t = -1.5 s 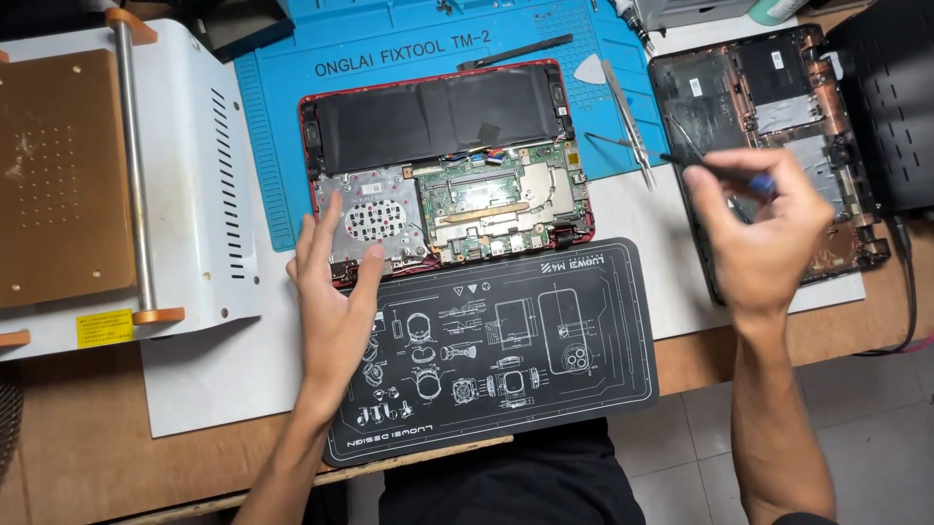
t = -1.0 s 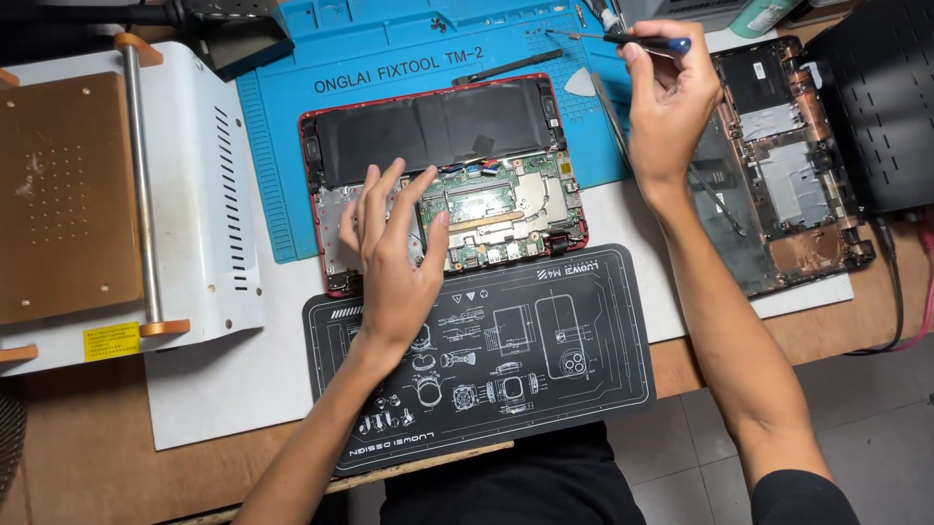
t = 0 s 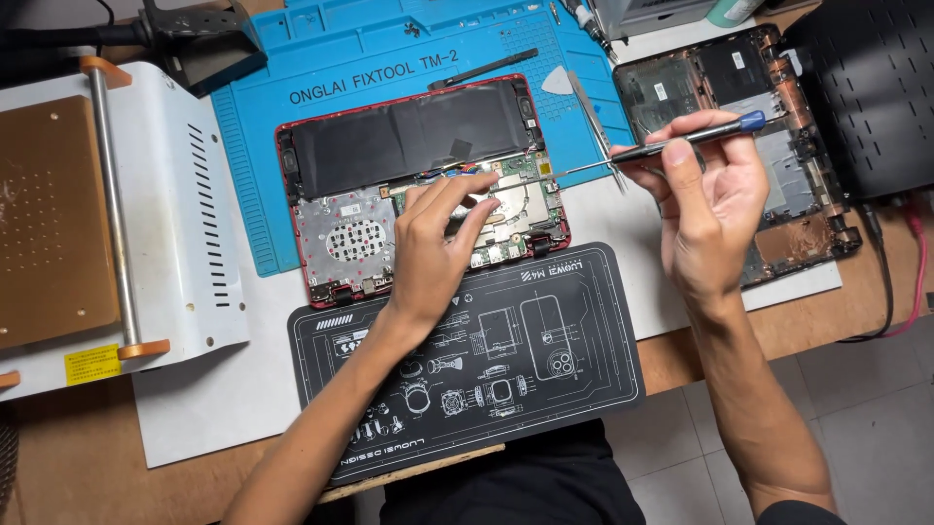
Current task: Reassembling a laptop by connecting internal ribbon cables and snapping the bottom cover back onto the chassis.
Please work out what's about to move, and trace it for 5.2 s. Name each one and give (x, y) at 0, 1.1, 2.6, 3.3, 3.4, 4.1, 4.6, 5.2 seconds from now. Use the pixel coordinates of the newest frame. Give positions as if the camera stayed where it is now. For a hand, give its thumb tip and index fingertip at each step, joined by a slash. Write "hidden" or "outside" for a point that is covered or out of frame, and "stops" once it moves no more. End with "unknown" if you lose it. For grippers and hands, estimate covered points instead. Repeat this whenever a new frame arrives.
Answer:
black precision screwdriver with blue cap: (649, 150) (640, 194) (607, 208) (603, 208) (606, 207) (578, 204) (561, 195) (557, 191)
left hand: (500, 205)/(500, 180) (529, 240)/(540, 207) (533, 225)/(529, 221) (539, 222)/(534, 219) (540, 223)/(534, 220) (541, 227)/(537, 220) (525, 221)/(532, 208) (510, 244)/(534, 232)
right hand: (674, 145)/(681, 130) (642, 193)/(724, 181) (592, 216)/(662, 189) (602, 209)/(646, 194) (595, 218)/(648, 195) (562, 218)/(572, 220) (557, 222)/(565, 225) (551, 224)/(570, 227)

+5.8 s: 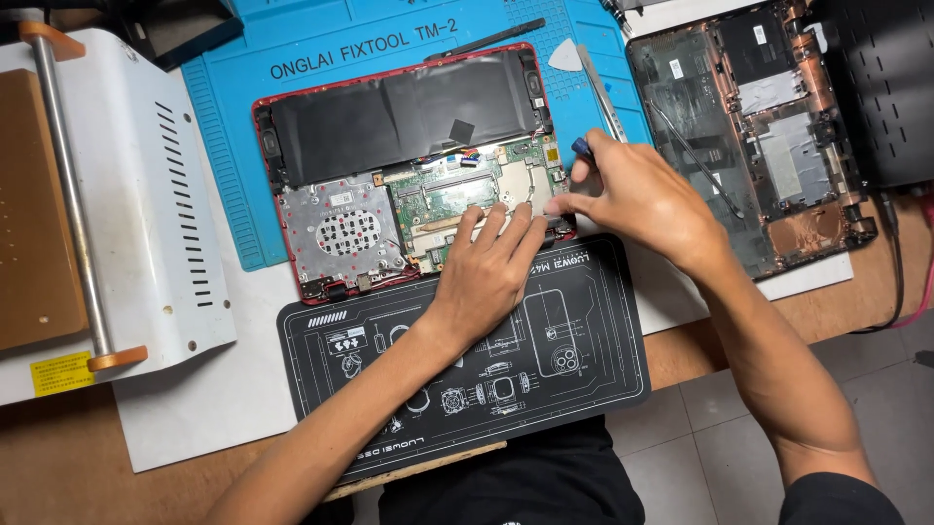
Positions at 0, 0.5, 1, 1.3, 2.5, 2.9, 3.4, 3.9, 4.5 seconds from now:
black precision screwdriver with blue cap: (579, 153) outside outside outside (702, 181) (712, 200) (681, 210) (655, 190) (651, 170)
left hand: (529, 239)/(541, 221) (544, 268)/(554, 213) (551, 255)/(541, 218) (545, 249)/(537, 217) (527, 237)/(520, 228) (529, 242)/(525, 229) (563, 262)/(542, 214) (551, 255)/(539, 220) (505, 52)/(506, 49)
right hand: (547, 224)/(580, 192) outside outside outside (723, 167)/(726, 159) (703, 196)/(726, 187) (688, 204)/(777, 207) (664, 186)/(653, 161) (681, 162)/(733, 146)

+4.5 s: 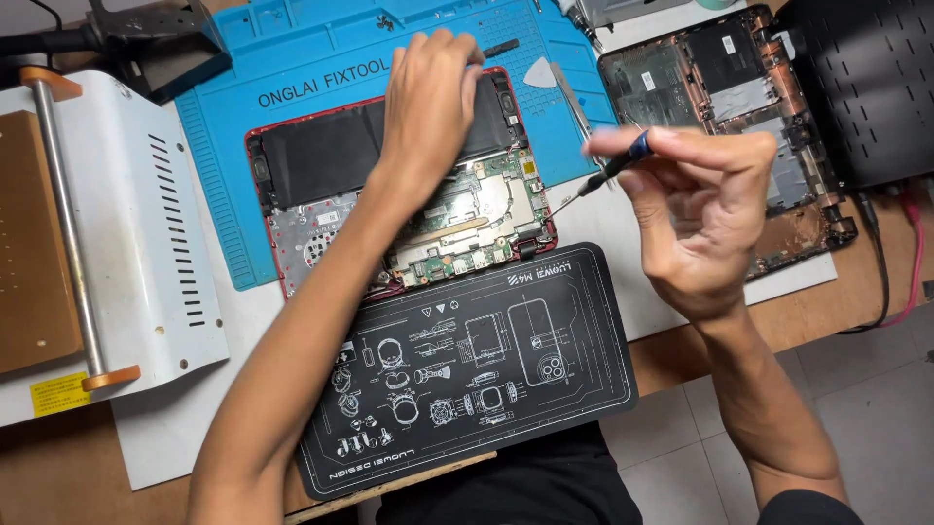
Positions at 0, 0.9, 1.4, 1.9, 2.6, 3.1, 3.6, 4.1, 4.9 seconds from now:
black precision screwdriver with blue cap: (601, 176) (618, 176) (601, 195) (573, 194) (314, 267) (226, 293) (156, 329) (158, 328) (187, 336)
left hand: (475, 69)/(476, 66) (472, 27)/(471, 15) (334, 214)/(342, 222) (309, 289)/(311, 283) (298, 300)/(279, 283) (254, 318)/(232, 295) (262, 341)/(238, 287) (258, 345)/(232, 290) (280, 342)/(264, 281)
right hand: (630, 168)/(673, 151) (606, 198)/(673, 156) (600, 192)/(696, 166) (609, 166)/(678, 165) (386, 236)/(425, 222) (301, 256)/(340, 241) (252, 293)/(209, 288) (240, 289)/(208, 277) (234, 298)/(229, 277)

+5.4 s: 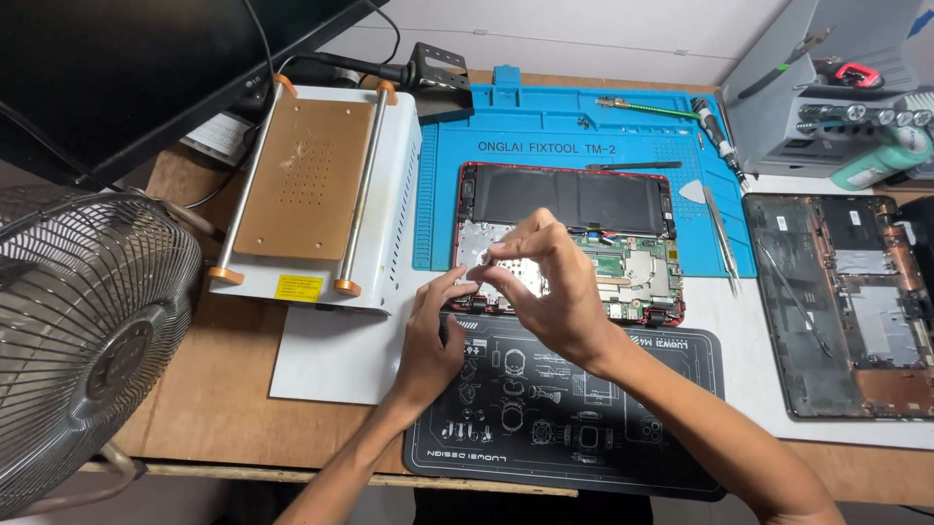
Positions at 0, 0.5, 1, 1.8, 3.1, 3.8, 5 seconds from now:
black precision screwdriver with blue cap: (487, 265) (555, 318) (595, 369) (614, 379) stops
black laptop bottom cover: (851, 306) (851, 306) (851, 306) (851, 306) (890, 299) outside (651, 345)
left hand: (448, 320)/(466, 267) (440, 321)/(467, 268) (608, 278)/(650, 271) (738, 258)/(761, 256) (868, 317)/(879, 320) outside (692, 242)/(692, 218)
right hand: (481, 269)/(498, 251) (570, 326)/(595, 315) (650, 374)/(652, 364) (788, 339)/(794, 321) outside outside (874, 283)/(869, 243)

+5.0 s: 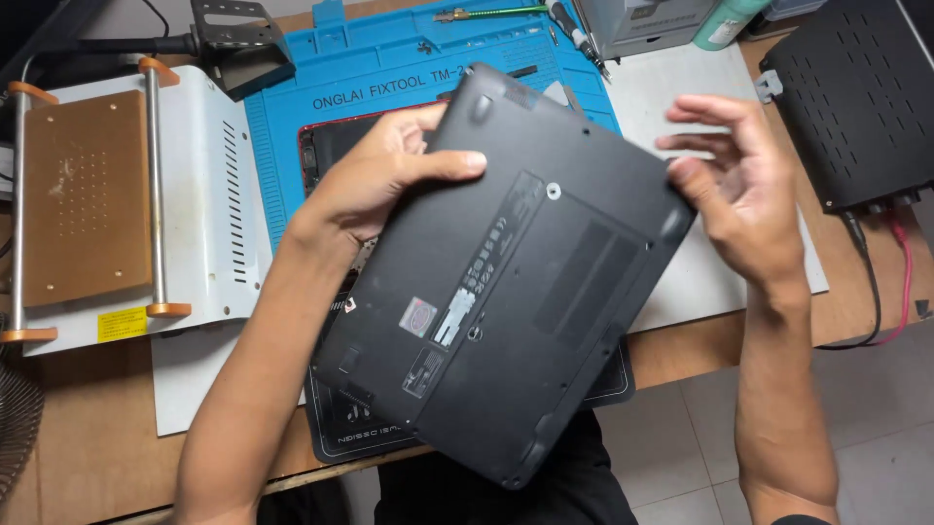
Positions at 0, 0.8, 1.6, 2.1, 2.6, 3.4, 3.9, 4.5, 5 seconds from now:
black laptop bottom cover: (504, 277) (411, 197) (420, 179) (417, 179) (424, 181) (432, 181) (432, 181) (428, 142) (405, 110)
red laptop chassis: (333, 153) (333, 153) (333, 153) (333, 153) (333, 153) (333, 153) (452, 179) (447, 175) (413, 118)
left hand: (481, 162)/(497, 132) (298, 194)/(292, 157) (327, 166)/(323, 143) (294, 189)/(298, 190) (320, 245)/(298, 215) (329, 259)/(312, 248) (341, 259)/(304, 224) (332, 190)/(322, 154) (464, 120)/(470, 94)
right hand: (681, 155)/(678, 111) (588, 186)/(571, 155) (572, 263)/(577, 217) (576, 258)/(575, 210) (571, 259)/(569, 212) (565, 250)/(562, 221) (546, 260)/(562, 216) (567, 165)/(569, 137) (554, 117)/(565, 89)

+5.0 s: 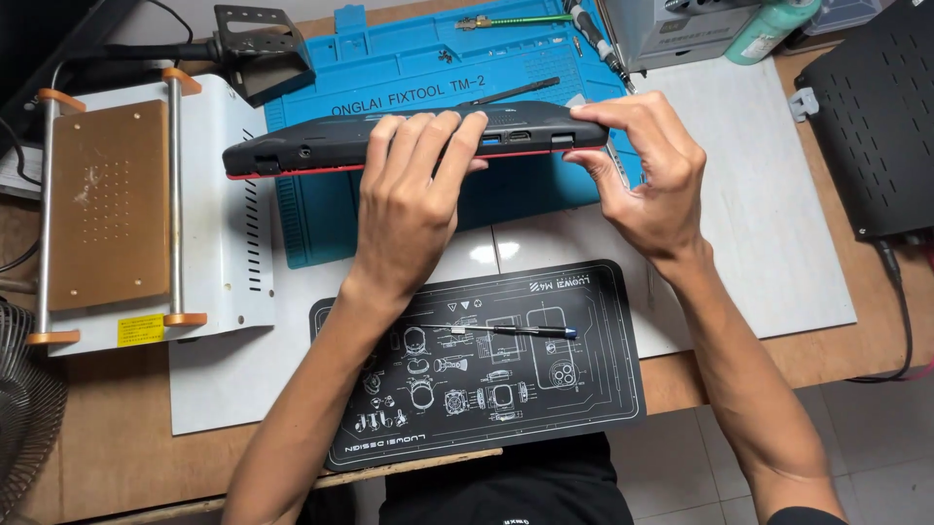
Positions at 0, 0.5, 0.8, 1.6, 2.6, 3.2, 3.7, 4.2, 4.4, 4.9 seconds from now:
black laptop bottom cover: (416, 128) (397, 126) (417, 118) (413, 97) (409, 110) (420, 123) (415, 131) (408, 145) (408, 150) (426, 201)
red laptop chassis: (416, 157) (395, 152) (413, 140) (398, 124) (388, 132) (403, 147) (400, 163) (394, 183) (397, 190) (418, 213)
left hand: (474, 144)/(479, 120) (471, 136)/(476, 114) (480, 138)/(477, 106) (322, 130)/(270, 91) (277, 147)/(256, 117) (292, 174)/(263, 130) (345, 182)/(316, 142) (353, 201)/(323, 163) (356, 210)/(326, 177) (373, 291)/(355, 267)
right hand: (566, 144)/(578, 116) (512, 141)/(514, 113) (552, 130)/(565, 92) (376, 126)/(389, 85) (357, 136)/(346, 100) (431, 133)/(424, 109) (354, 169)/(337, 141) (360, 195)/(344, 153) (366, 203)/(349, 172) (408, 283)/(393, 259)

